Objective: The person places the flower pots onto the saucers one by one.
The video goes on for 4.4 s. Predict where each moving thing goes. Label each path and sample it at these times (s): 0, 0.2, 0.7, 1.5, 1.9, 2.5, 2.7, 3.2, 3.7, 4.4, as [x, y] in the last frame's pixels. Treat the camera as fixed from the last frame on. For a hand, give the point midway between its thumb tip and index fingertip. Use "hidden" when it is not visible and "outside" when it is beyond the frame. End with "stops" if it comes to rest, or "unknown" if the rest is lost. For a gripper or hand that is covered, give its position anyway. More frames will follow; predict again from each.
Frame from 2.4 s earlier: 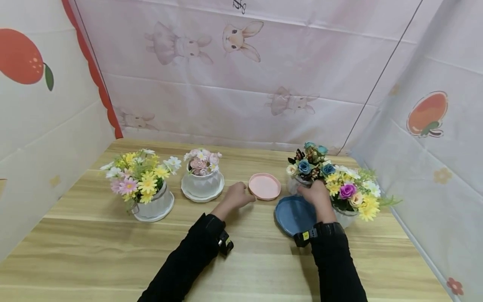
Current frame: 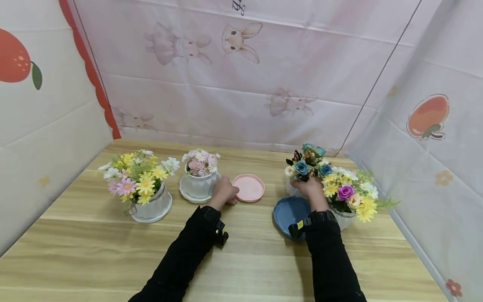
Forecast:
pink saucer: [248, 188] [248, 188] [247, 188] [247, 188] [245, 189] [246, 197] stops
white pot of blue roses: [307, 170] [307, 170] [307, 168] [286, 167] [270, 167] [254, 168] stops
right hand: [298, 179] [299, 178] [301, 176] [278, 170] [262, 171] [245, 172] stops

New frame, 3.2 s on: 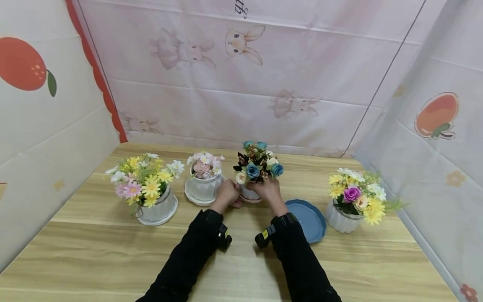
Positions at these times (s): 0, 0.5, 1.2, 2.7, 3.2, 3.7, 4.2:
left hand: [237, 191] [236, 189] [237, 189] [237, 204] [247, 211] [265, 216] [275, 216]
right hand: [247, 177] [247, 174] [247, 176] [259, 202] [268, 206] [291, 211] [317, 222]

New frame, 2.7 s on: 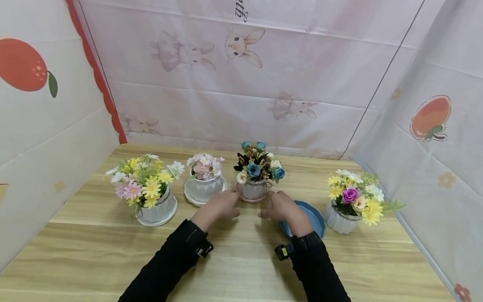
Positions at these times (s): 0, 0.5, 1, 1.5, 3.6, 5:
blue saucer: [307, 219] [307, 219] [307, 219] [307, 219] [302, 220] [296, 206]
left hand: [237, 205] [246, 212] [264, 217] [274, 217] [275, 218] [272, 207]
right hand: [258, 203] [267, 207] [291, 211] [316, 222] unknown

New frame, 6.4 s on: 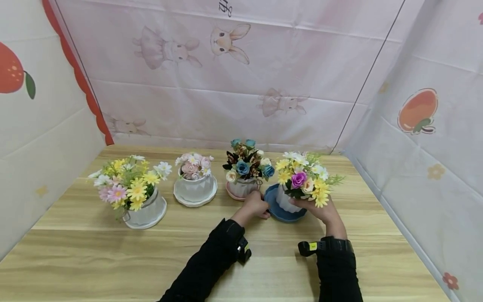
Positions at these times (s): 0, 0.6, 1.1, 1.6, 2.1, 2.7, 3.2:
left hand: [264, 204] [263, 203] [264, 204] [266, 205] [268, 206] [272, 200] [272, 198]
right hand: [294, 187] [287, 192] [286, 193] [286, 193] [290, 193] [295, 192] [294, 191]

